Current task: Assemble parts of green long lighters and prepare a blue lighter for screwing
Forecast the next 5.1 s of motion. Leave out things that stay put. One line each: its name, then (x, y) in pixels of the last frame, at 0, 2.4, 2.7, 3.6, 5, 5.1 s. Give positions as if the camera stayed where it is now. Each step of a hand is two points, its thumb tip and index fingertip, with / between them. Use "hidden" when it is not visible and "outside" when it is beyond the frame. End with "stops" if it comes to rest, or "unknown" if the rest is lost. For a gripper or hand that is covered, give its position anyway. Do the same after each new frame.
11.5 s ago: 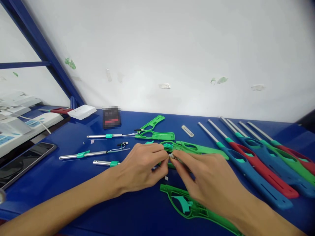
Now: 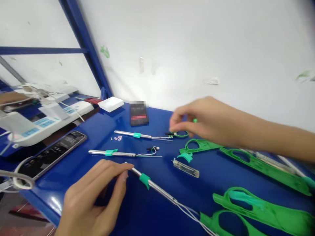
blue long lighter: hidden hidden (301, 175) (202, 153) hidden hidden
metal tube with teal collar and wires: (150, 184) (136, 183) (157, 168) hidden (193, 161) (193, 161)
metal tube with teal collar and wires: (113, 153) (113, 153) (113, 153) (118, 153) (156, 139) (158, 139)
green lighter shell half: (190, 132) (254, 149) stops
green lighter shell half: hidden (240, 207) (240, 207) (221, 171) (242, 167) (242, 167)
left hand: (125, 173)/(132, 169) (179, 193)/(204, 169) (158, 168)/(163, 138) (185, 155)/(182, 136) (148, 138)/(151, 139) (152, 136)/(156, 137)

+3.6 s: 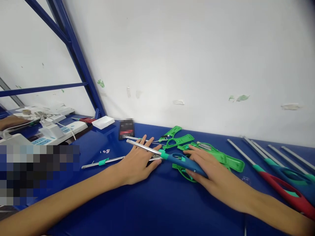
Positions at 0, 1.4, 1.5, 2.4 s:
blue long lighter: (175, 159) hidden hidden (236, 146)
metal tube with teal collar and wires: (104, 162) (138, 150) (140, 150) (143, 149)
green lighter shell half: (190, 172) (204, 168) stops
left hand: (161, 161)/(161, 146) (131, 149)/(135, 150) (135, 148)/(139, 149) (147, 152)/(149, 151)

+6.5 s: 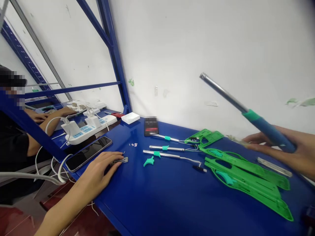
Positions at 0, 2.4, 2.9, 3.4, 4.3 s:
blue long lighter: (263, 126) (175, 145) (114, 144) (240, 147) (260, 165)
clear fuel tank: (120, 161) (124, 154) stops
clear fuel tank: (239, 141) (122, 158) stops
clear fuel tank: (274, 167) (175, 169) (122, 170) (119, 164) (120, 164)
left hand: (123, 163)/(125, 159) (112, 153)/(116, 152) (121, 174)/(127, 165) (130, 170)/(137, 162) (218, 188)/(227, 190)
right hand: (244, 143)/(246, 142) (173, 165)/(185, 167) (127, 160)/(136, 157) (252, 162)/(242, 152) (286, 193)/(260, 177)

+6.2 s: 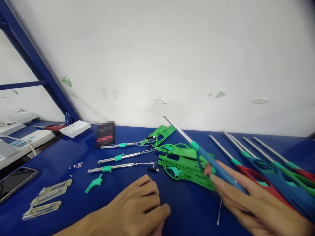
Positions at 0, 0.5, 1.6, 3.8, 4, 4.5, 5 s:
blue long lighter: (204, 156) (201, 156) (219, 151) hidden (198, 167) outside outside
teal plastic trigger: (174, 171) (174, 171) (174, 171) (100, 193) (103, 194) (102, 205) (102, 205)
teal plastic trigger: (168, 148) (168, 148) (174, 151) (87, 189) (94, 189) (95, 196) (95, 196)
small screwdriver: (220, 208) (220, 208) (220, 208) (220, 208) (220, 208) (220, 208) (242, 204)
left hand: (162, 209)/(173, 215) (157, 201)/(170, 207) (172, 150)/(174, 152) (94, 189)/(95, 192) (103, 188)/(107, 177) outside/(184, 233) outside/(188, 226)
right hand: (212, 180)/(209, 168) (212, 180)/(208, 171) (218, 174)/(210, 167) unknown

